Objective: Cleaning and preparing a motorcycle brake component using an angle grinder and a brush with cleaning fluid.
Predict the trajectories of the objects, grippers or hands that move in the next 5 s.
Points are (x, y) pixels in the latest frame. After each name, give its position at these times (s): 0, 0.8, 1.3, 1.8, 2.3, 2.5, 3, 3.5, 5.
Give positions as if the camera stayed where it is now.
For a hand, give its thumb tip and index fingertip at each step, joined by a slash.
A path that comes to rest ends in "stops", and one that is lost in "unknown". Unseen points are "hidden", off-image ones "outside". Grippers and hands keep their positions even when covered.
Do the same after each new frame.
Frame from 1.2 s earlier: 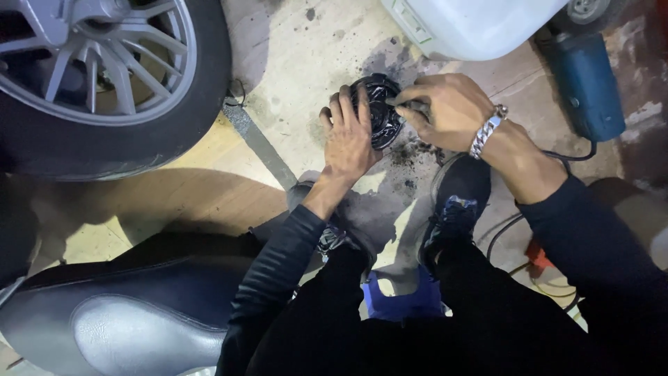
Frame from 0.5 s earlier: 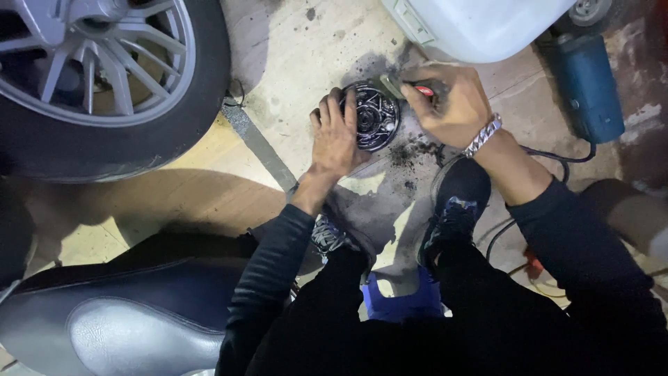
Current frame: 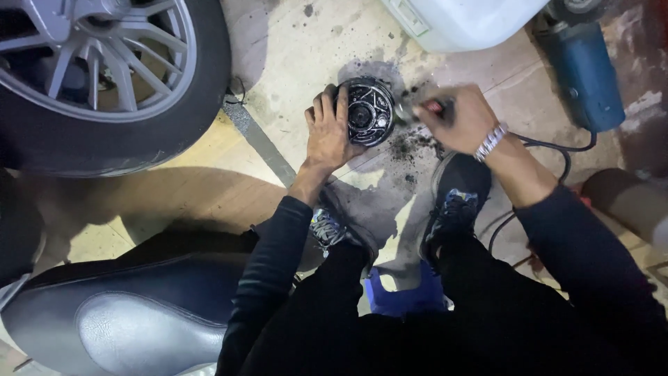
round black metal brake component: (362, 112) (363, 117) (374, 120) (375, 122) (368, 133) (369, 129) stops
brush with red and black handle: (422, 108) (379, 79) (381, 90) (394, 91) (397, 96) (417, 121) (402, 100) (429, 134) (414, 168)
left hand: (361, 151)/(345, 84) (362, 148)/(347, 88) (351, 135)/(360, 90) (365, 155)/(365, 89) (371, 165)/(351, 102) (377, 166)/(345, 108) (384, 161)/(354, 101) (382, 164)/(346, 106) (385, 159)/(342, 107)
right hand: (414, 110)/(418, 105) (375, 80)/(385, 85) (390, 88)/(398, 87) (392, 85)/(412, 86) (398, 102)/(406, 102) (410, 122)/(420, 126) (391, 101)/(395, 98) (419, 131)/(421, 126) (410, 162)/(411, 158)

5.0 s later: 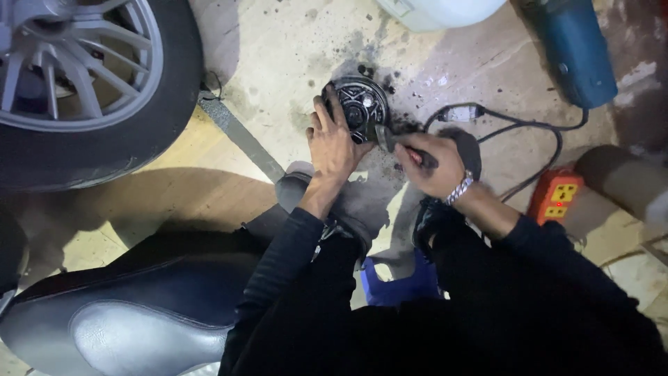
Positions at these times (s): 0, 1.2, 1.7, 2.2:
brush with red and black handle: (404, 150) (405, 92) (395, 129) (394, 127)
left hand: (377, 143)/(327, 91) (373, 146)/(333, 87) (370, 147)/(326, 95) (370, 145)/(333, 104)
right hand: (400, 144)/(401, 141) (400, 91)/(399, 86) (389, 126)/(391, 122) (389, 128)/(393, 123)

